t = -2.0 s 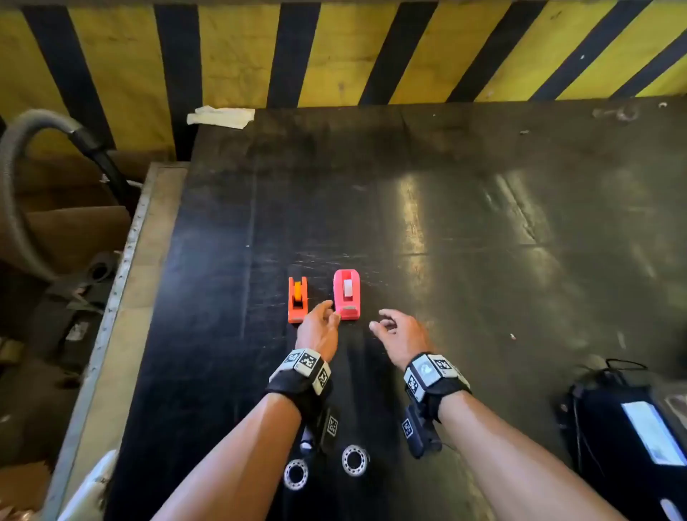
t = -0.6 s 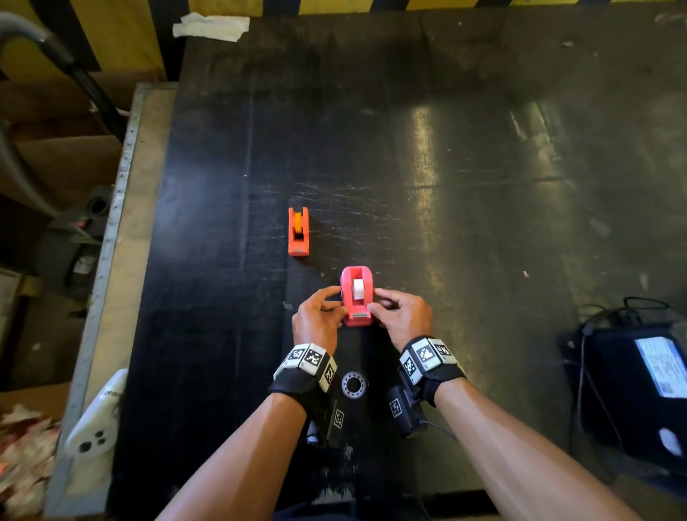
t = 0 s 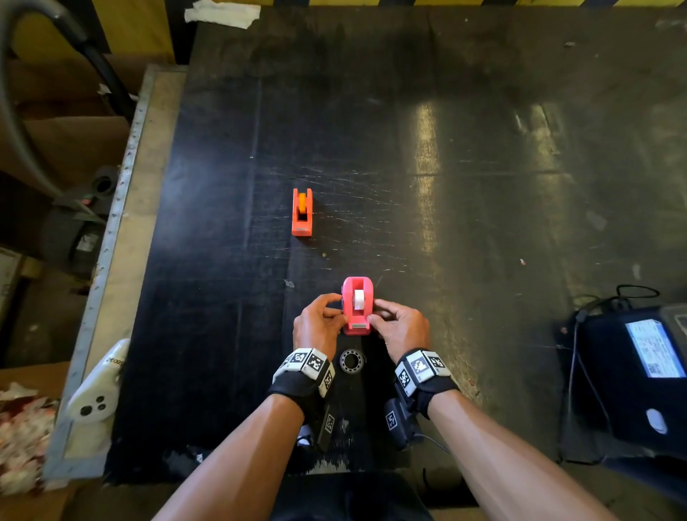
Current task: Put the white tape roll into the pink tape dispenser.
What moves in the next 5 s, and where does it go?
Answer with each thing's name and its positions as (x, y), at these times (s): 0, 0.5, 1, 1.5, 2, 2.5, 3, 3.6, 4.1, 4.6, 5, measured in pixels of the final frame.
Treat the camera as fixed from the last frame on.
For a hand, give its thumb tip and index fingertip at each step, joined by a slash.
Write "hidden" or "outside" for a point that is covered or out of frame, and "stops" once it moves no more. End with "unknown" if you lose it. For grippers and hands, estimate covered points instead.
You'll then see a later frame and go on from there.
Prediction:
white tape roll: (359, 300) (359, 299) (359, 300) (371, 332) (376, 360) (405, 357) (407, 358) (407, 358) hidden hidden hidden
white tape roll: (351, 361) (351, 361) (351, 361) (351, 361) (351, 361) (351, 361) (353, 360) (359, 359) (367, 349) (362, 333) (359, 301)
small clear tape spindle: hidden hidden hidden hidden (363, 348) (342, 346) (339, 351) (349, 361) hidden hidden hidden
left hand: (345, 316)/(344, 296) (346, 315)/(343, 296) (342, 303)/(338, 293) (358, 325)/(360, 322) (354, 348)/(356, 348) (329, 345)/(334, 348) (328, 349)/(332, 352) (339, 357)/(342, 357) (351, 346)/(355, 347) (353, 331)/(353, 329) (348, 301)/(349, 298)
right hand: (368, 317)/(374, 301) (361, 310)/(363, 285) (362, 309)/(361, 287) (372, 337)/(371, 310) (375, 366)/(373, 342) (398, 360)/(400, 337) (347, 379)/(359, 344) (355, 376)/(362, 352) (368, 364)/(367, 337) (368, 346)/(371, 330) (361, 312)/(368, 298)

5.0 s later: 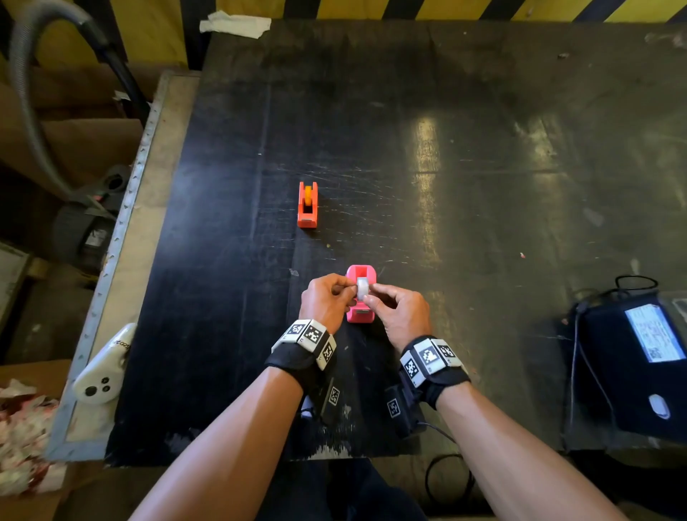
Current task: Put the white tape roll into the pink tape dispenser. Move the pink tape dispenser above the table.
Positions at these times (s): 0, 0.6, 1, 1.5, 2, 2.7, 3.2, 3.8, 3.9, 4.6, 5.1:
right hand: (365, 296)/(371, 284) (367, 294)/(372, 281) (364, 293)/(368, 283) (362, 287)/(362, 277) (364, 282)/(361, 286) (365, 323)/(361, 318) (368, 314)/(367, 308) stops

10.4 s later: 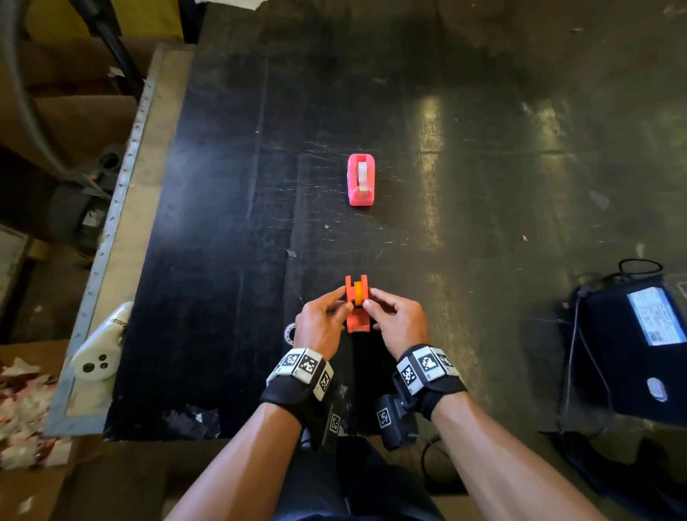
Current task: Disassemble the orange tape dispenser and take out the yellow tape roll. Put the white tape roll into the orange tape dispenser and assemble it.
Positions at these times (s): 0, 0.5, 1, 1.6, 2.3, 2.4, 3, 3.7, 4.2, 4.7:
orange tape dispenser body: (360, 304) (362, 305) (373, 300) (372, 296) (381, 308) (388, 308) (394, 317) (390, 326) (377, 323) (379, 295)
orange dispenser side piece: (349, 301) (351, 304) (334, 295) (326, 288) stops
yellow tape roll: (357, 292) (360, 292) (369, 288) (366, 284) (356, 301) (353, 311) (355, 327) stops
white tape roll: (291, 334) (291, 334) (291, 334) (291, 334) (291, 334) (291, 334) (291, 334) (295, 335) (315, 321) (361, 281)
left hand: (349, 301)/(349, 283) (349, 305)/(345, 280) (339, 290)/(334, 264) (333, 288)/(321, 267) (357, 308)/(353, 286) (357, 318)/(352, 294) (363, 334)/(351, 304) (305, 347)/(286, 318) (323, 327)/(314, 309) (358, 294)/(359, 271)
right hand: (365, 301)/(368, 289) (369, 304)/(371, 288) (375, 300)/(375, 285) (374, 294)/(376, 279) (385, 307)/(386, 292) (391, 307)/(394, 293) (397, 314)/(402, 300) (391, 322)/(396, 308) (377, 320)/(381, 305) (382, 293)/(382, 277)

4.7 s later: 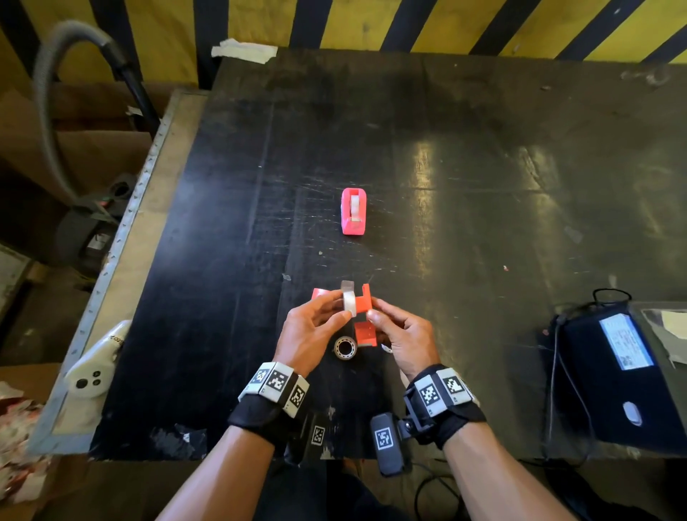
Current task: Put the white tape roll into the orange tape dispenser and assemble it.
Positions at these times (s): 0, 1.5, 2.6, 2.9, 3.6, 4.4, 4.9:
orange tape dispenser body: (366, 316) (370, 307) (349, 299) (346, 294) (339, 294) stops
orange dispenser side piece: (319, 293) (323, 299) (334, 288) (333, 285) (326, 286) stops
white tape roll: (349, 302) (366, 295) (349, 285) (346, 282) (337, 284) stops
left hand: (347, 315)/(347, 292) (328, 311)/(319, 288) (337, 294)/(332, 272) (333, 291)/(330, 271) (327, 288)/(328, 273) (328, 288)/(324, 270) (332, 289)/(334, 267)
right hand: (369, 314)/(369, 299) (373, 306)/(379, 291) (357, 296)/(355, 283) (354, 292)/(352, 279) (344, 293)/(345, 282) (336, 268)/(333, 266) (339, 273)/(338, 270)

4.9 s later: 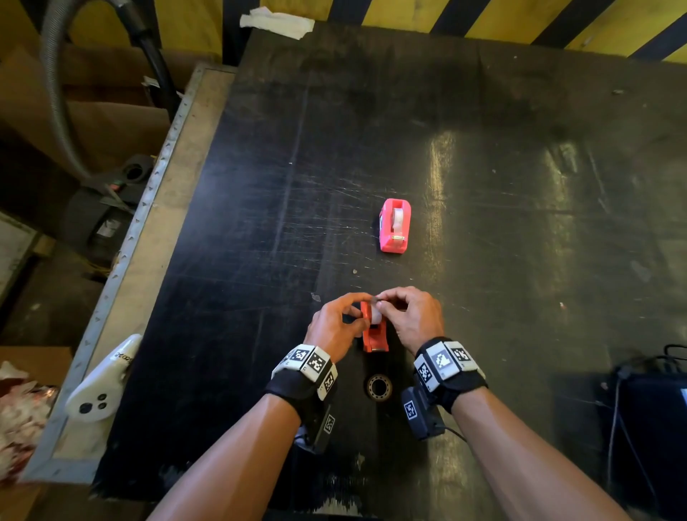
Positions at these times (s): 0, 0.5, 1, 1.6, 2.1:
right hand: (379, 303)/(377, 299) (382, 320)/(378, 318) (386, 347)/(381, 343) (386, 360)/(379, 351) (379, 353)/(381, 352)

